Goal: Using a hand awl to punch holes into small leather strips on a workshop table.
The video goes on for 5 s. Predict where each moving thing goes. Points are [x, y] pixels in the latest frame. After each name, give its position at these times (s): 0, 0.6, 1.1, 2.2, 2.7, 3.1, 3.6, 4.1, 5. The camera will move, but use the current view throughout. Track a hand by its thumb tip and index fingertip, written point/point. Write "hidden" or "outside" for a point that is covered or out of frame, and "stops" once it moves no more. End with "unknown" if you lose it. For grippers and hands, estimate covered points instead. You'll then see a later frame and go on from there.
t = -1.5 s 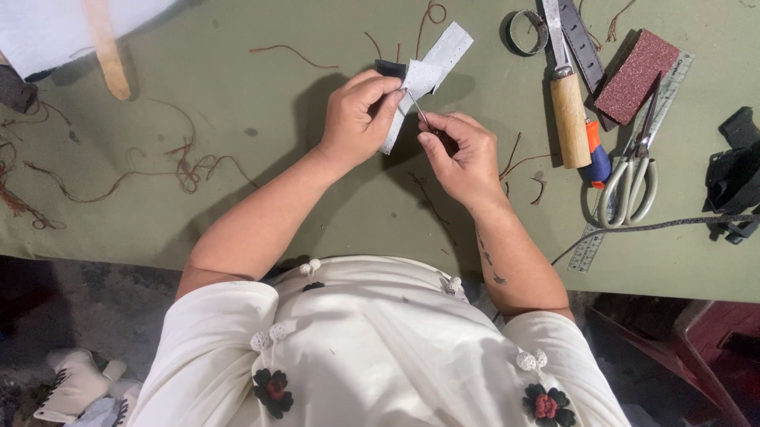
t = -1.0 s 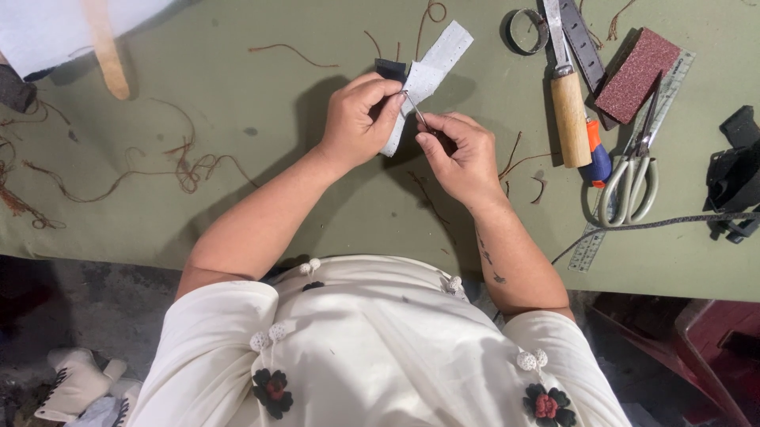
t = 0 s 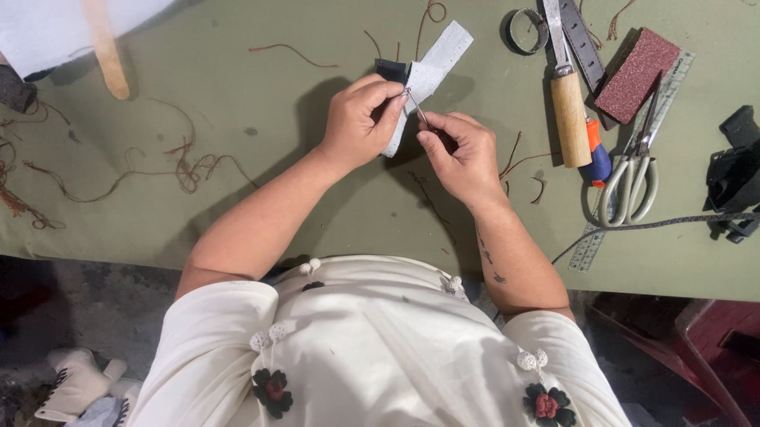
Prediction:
grey and black leather strip: [416, 85] [416, 85] [418, 86] [399, 65] [389, 61] [386, 52] [366, 42] [368, 39] [375, 44]
wooden-handled hand awl: [427, 125] [428, 124] [429, 124] [571, 113] [703, 191] [754, 255] [625, 213] [501, 178] [497, 171]
long brown stitching thread: [429, 12] [429, 12] [429, 12] [492, 76] [536, 117] [525, 143] [497, 158] [460, 136] [455, 130]
left hand: [400, 96]/[401, 100] [399, 95]/[402, 93] [401, 99]/[406, 96] [378, 70]/[383, 73] [365, 66]/[371, 68] [363, 60]/[368, 63] [350, 48]/[353, 54] [353, 43]/[359, 44] [357, 47]/[363, 46]
right hand: [422, 133]/[421, 116] [422, 133]/[420, 116] [422, 131]/[423, 113] [589, 78]/[601, 58] [735, 162]/outside outside [666, 169]/[688, 157] [493, 151]/[498, 134] [490, 146]/[494, 132]

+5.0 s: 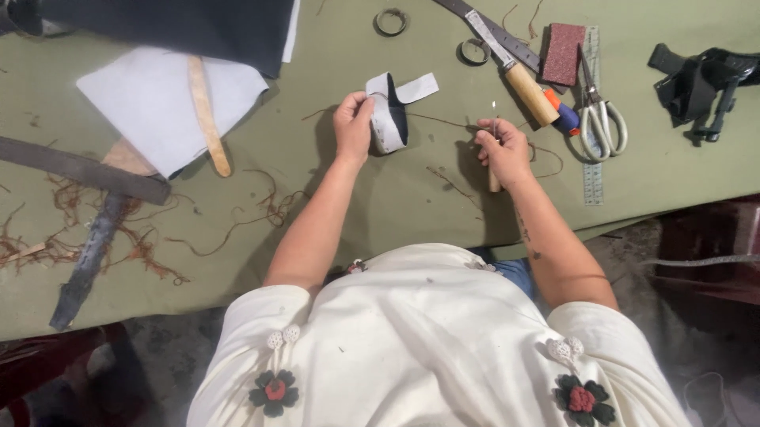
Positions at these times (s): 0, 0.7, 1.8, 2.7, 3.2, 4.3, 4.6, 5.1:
grey and black leather strip: [380, 93] [374, 96] [376, 101] [395, 112] [375, 130] [444, 142] [425, 148] [426, 130]
wooden-handled hand awl: [494, 148] [492, 123] [488, 123] [419, 159] [425, 165] [480, 135] [500, 137] [555, 110]
long brown stitching thread: [451, 123] [443, 117] [444, 118] [467, 123] [467, 123] [438, 130] [432, 131] [376, 141]
left hand: [369, 98]/[372, 97] [372, 99]/[375, 98] [375, 104]/[370, 99] [395, 122]/[376, 92] [359, 94]/[348, 79] [432, 170]/[437, 134] [407, 155]/[423, 145] [347, 159]/[353, 159]
right hand: [481, 132]/[480, 122] [471, 113]/[463, 110] [469, 113]/[465, 107] [397, 169]/[403, 163] [405, 176]/[409, 171] [462, 143]/[448, 121] [489, 156]/[463, 122] [543, 84]/[539, 70]

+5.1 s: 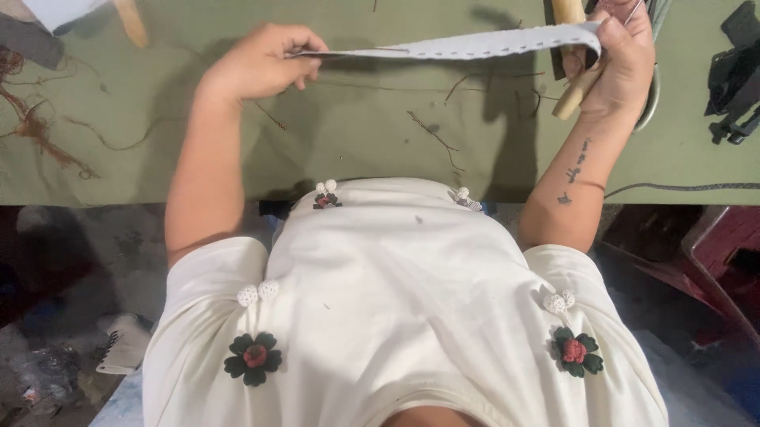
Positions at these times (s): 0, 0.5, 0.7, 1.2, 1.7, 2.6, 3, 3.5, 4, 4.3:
grey and black leather strip: [427, 49] [419, 32] [419, 24] [441, 10] [443, 12] outside outside outside outside outside
wooden-handled hand awl: [597, 69] [571, 60] [569, 59] [570, 61] [594, 68] [435, 60] [433, 57] [432, 53] [428, 44] [427, 43]
long brown stitching thread: [356, 51] [338, 44] [289, 35] [400, 7] outside stops
left hand: [315, 64]/[324, 65] [266, 60]/[277, 40] [205, 48]/outside outside [356, 37]/[353, 15] [402, 3]/outside [393, 2]/outside [394, 9]/[415, 3] outside outside/[411, 6]
right hand: [599, 25]/outside [589, 7]/outside [584, 6]/outside [593, 13]/outside [629, 19]/outside [434, 70]/[433, 39] [432, 65]/[431, 35] [431, 62]/[427, 35] [430, 53]/[424, 28] [429, 53]/[423, 29]

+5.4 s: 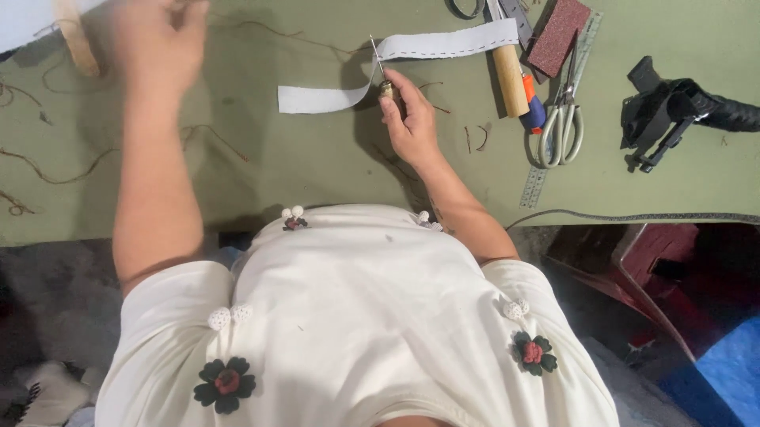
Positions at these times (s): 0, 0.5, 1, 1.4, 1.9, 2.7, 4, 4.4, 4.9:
long brown stitching thread: [267, 30] [228, 30] [232, 34] [326, 44] [200, 71] stops
left hand: outside/[187, 19] [359, 69]/[366, 63] [345, 20]/[347, 32] [300, 39]/[305, 42] [34, 29]/[28, 27] [365, 75]/[375, 37] [362, 52]/[364, 62] stops

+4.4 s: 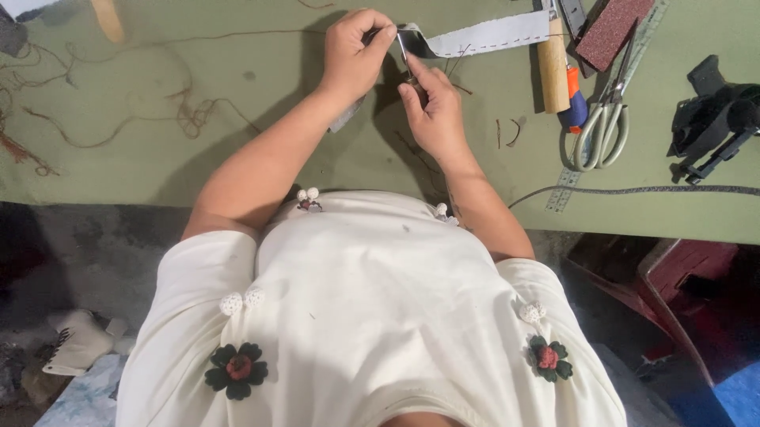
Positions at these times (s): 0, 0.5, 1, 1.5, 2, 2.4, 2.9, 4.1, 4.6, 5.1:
grey and black leather strip: [412, 39] [410, 41] [411, 41] [407, 45] [406, 46] [406, 47] [408, 48] outside [383, 61] [380, 65]
wooden-handled hand awl: [412, 81] [415, 88] [423, 99] [417, 93] [419, 91] [416, 91] [423, 79] [632, 98] [426, 94] [448, 95]
long brown stitching thread: [226, 34] [226, 34] [226, 34] [226, 34] [226, 34] [226, 34] [226, 34] [337, 103] [276, 59] [276, 59]
left hand: [390, 30]/[390, 41] [390, 33]/[388, 43] [390, 31]/[387, 41] [390, 34]/[386, 43] [389, 35]/[386, 44] [391, 36]/[387, 46] [390, 40]/[388, 49] outside [391, 66]/[396, 40] [391, 76]/[397, 55]
right hand: [404, 87]/[409, 54] [408, 94]/[409, 59] [414, 103]/[413, 73] [413, 100]/[412, 73] [417, 101]/[416, 74] [414, 99]/[412, 74] [420, 83]/[426, 43] [665, 72]/[694, 56] [397, 109]/[416, 59] [421, 99]/[428, 71]

